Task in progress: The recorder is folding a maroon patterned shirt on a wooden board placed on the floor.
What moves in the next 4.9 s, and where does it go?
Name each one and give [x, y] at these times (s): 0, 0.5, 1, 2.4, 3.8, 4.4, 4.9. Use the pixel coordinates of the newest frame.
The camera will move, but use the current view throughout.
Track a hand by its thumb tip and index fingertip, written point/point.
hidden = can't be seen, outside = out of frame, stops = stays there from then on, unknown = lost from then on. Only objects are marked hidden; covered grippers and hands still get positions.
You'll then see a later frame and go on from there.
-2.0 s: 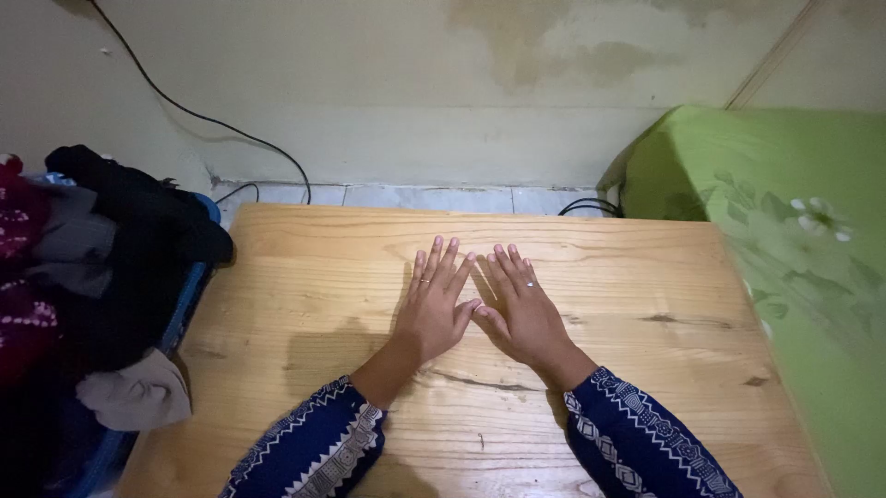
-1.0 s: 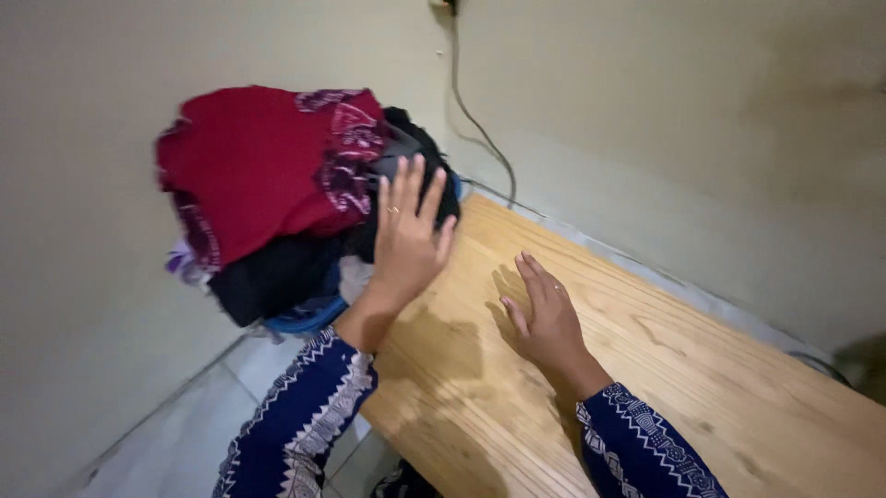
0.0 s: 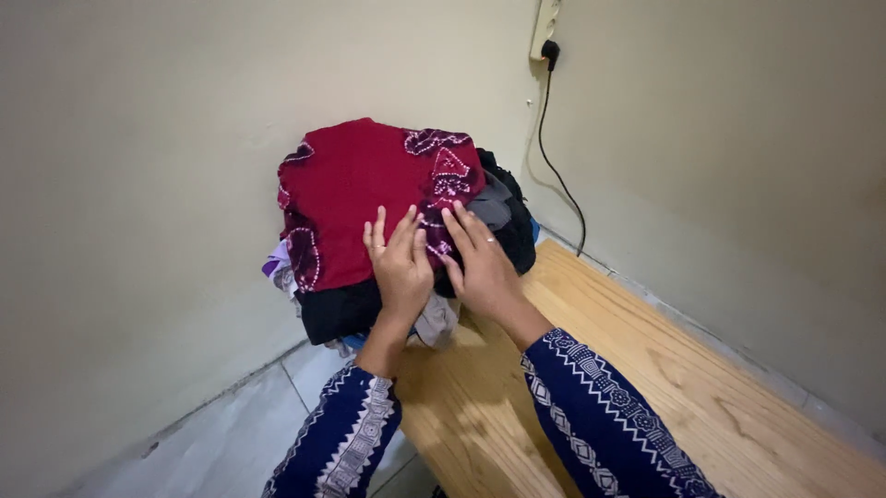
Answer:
maroon patterned shirt with pink collar: [371, 191] [381, 209] [451, 237] [635, 373] [700, 431] [629, 402] [682, 425]
black garment: [336, 310] [336, 310] [336, 310] [336, 310] [516, 179] [455, 220] [435, 193]
left hand: [420, 232]/[419, 215] [477, 233]/[485, 202] [541, 254]/[536, 213] [507, 307]/[497, 244] [490, 154]/[447, 135] [369, 181]/[371, 154] [332, 86]/[300, 82]
right hand: [445, 257]/[447, 210] [465, 258]/[475, 226] [560, 278]/[573, 247] outside outside outside outside

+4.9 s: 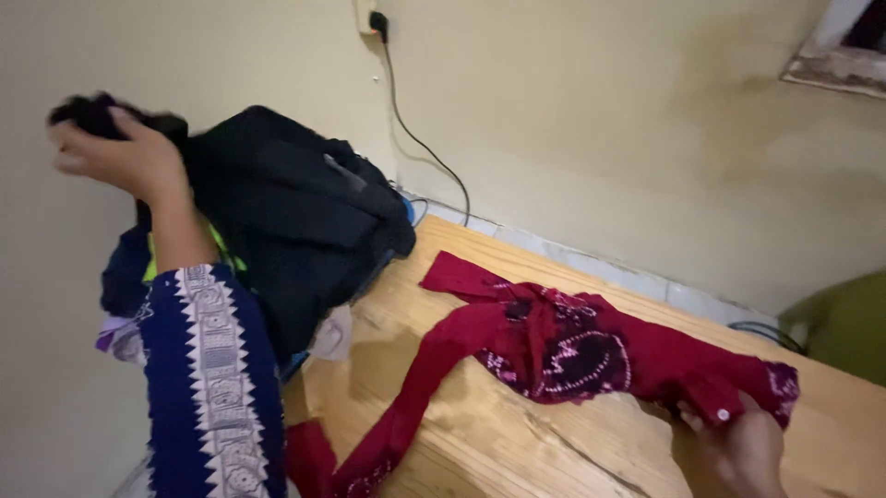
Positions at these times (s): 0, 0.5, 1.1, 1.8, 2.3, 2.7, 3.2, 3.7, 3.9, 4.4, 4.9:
maroon patterned shirt with pink collar: [574, 349] [565, 345] [581, 351] [572, 354] [574, 361] [583, 398] [606, 430] [612, 399] [610, 400] [624, 413] [623, 411]
black garment: [284, 208] [359, 228] stops
left hand: [115, 112]/[65, 116] [298, 158]/[258, 121] [577, 359]/[566, 327] [556, 275]/[529, 227] [585, 449]/[618, 370] [556, 394]/[627, 377] [604, 434]/[638, 421] [560, 354]/[595, 362] [571, 326]/[579, 326] [569, 341]/[561, 336] [593, 345]/[604, 320]
right hand: [727, 392]/[712, 375] [726, 393]/[703, 381] [761, 402]/[775, 391] [679, 374]/[682, 389] [674, 403]/[677, 424] [603, 482]/[601, 490] [592, 371]/[567, 340] [738, 327]/[737, 324] [780, 378]/[762, 371] [714, 372]/[728, 335] [733, 336]/[746, 328]

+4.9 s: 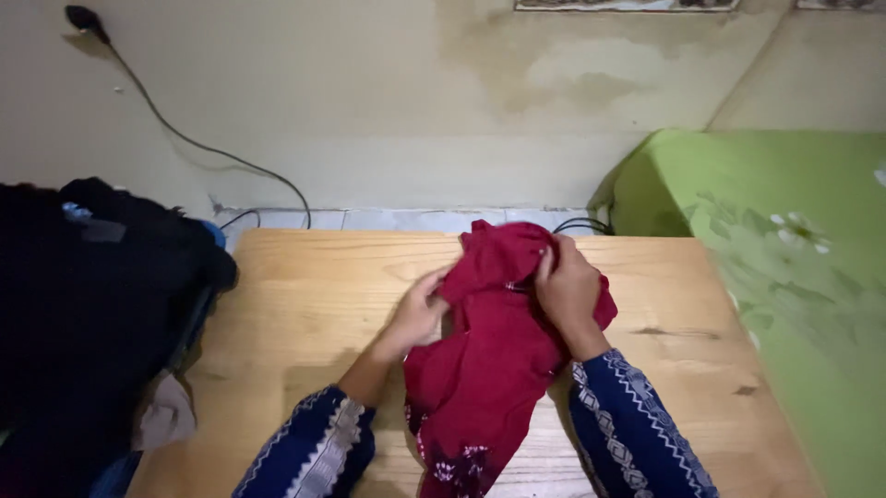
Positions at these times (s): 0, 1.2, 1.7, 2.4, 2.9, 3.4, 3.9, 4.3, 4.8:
maroon patterned shirt with pink collar: [491, 346] [488, 349] [516, 354] [470, 344] [464, 342] [467, 349] stops
left hand: [451, 299]/[454, 271] [434, 284]/[459, 285] [473, 367]/[483, 343] [379, 271]/[385, 268] [375, 259]/[374, 255] [443, 300]/[434, 303] [447, 307]/[419, 316] [448, 315]/[425, 314] [440, 301]/[432, 305]
right hand: [546, 246]/[553, 236] [541, 265]/[528, 250] [588, 241]/[599, 220] [531, 286]/[527, 261] [474, 312]/[490, 308] [463, 283]/[482, 281] [470, 294]/[485, 291] [469, 290]/[479, 284] [468, 295]/[483, 291]

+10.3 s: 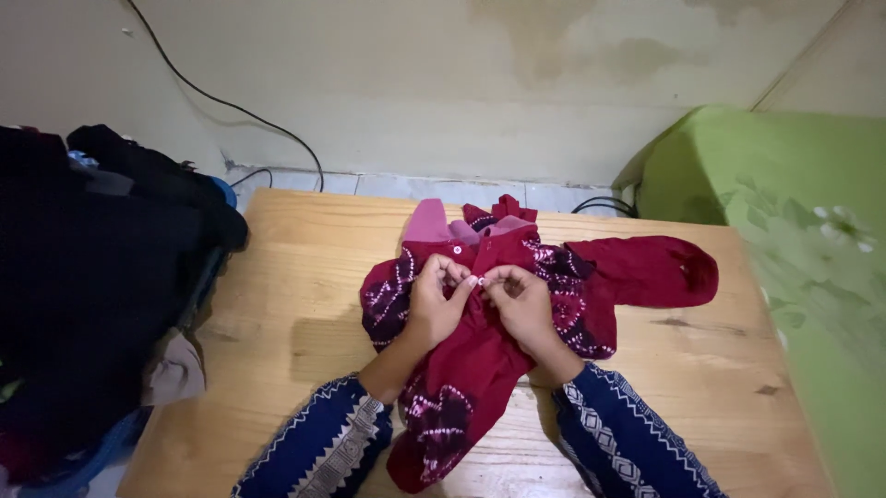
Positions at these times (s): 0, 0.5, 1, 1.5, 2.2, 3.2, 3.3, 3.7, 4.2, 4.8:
left hand: [474, 280]/[458, 274] [443, 263]/[442, 231] [452, 264]/[440, 262] [451, 284]/[453, 270] [465, 277]/[462, 266] [465, 281]/[459, 273] [465, 277]/[458, 273] [465, 274]/[461, 266] [463, 279]/[461, 266] [393, 275]/[383, 256]
right hand: [488, 282]/[485, 280] [478, 294]/[477, 293] [479, 298]/[480, 291] [473, 273]/[493, 257] [479, 271]/[480, 262] [472, 280]/[473, 273] [470, 280]/[475, 273] [474, 276]/[474, 274] [480, 277]/[480, 273] [592, 256]/[601, 238]

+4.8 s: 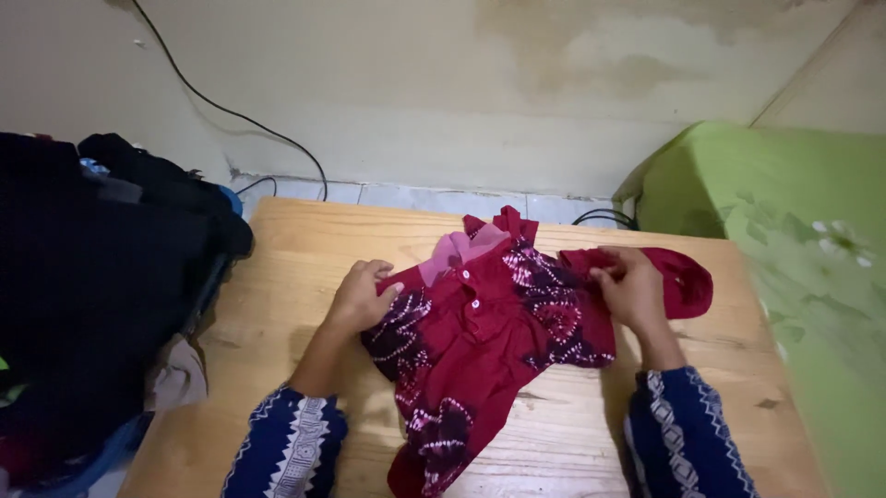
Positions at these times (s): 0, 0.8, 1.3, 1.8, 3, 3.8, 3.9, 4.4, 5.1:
maroon patterned shirt with pink collar: [478, 339] [498, 347] [503, 353] [492, 346] stops
left hand: [396, 284]/[386, 265] [432, 332]/[442, 328] [440, 357]/[449, 354] [409, 255]/[403, 247] [432, 236]/[442, 240] [417, 231]/[433, 227] [416, 232]/[436, 226] [439, 247]/[442, 225] [436, 261]/[412, 225]
right hand: [593, 267]/[602, 248] [646, 294]/[634, 276] [524, 265]/[529, 248] [562, 254]/[555, 253] [584, 247]/[572, 249] [590, 253]/[593, 253] [592, 250]/[590, 250] [560, 266]/[556, 256] [561, 267]/[555, 237]

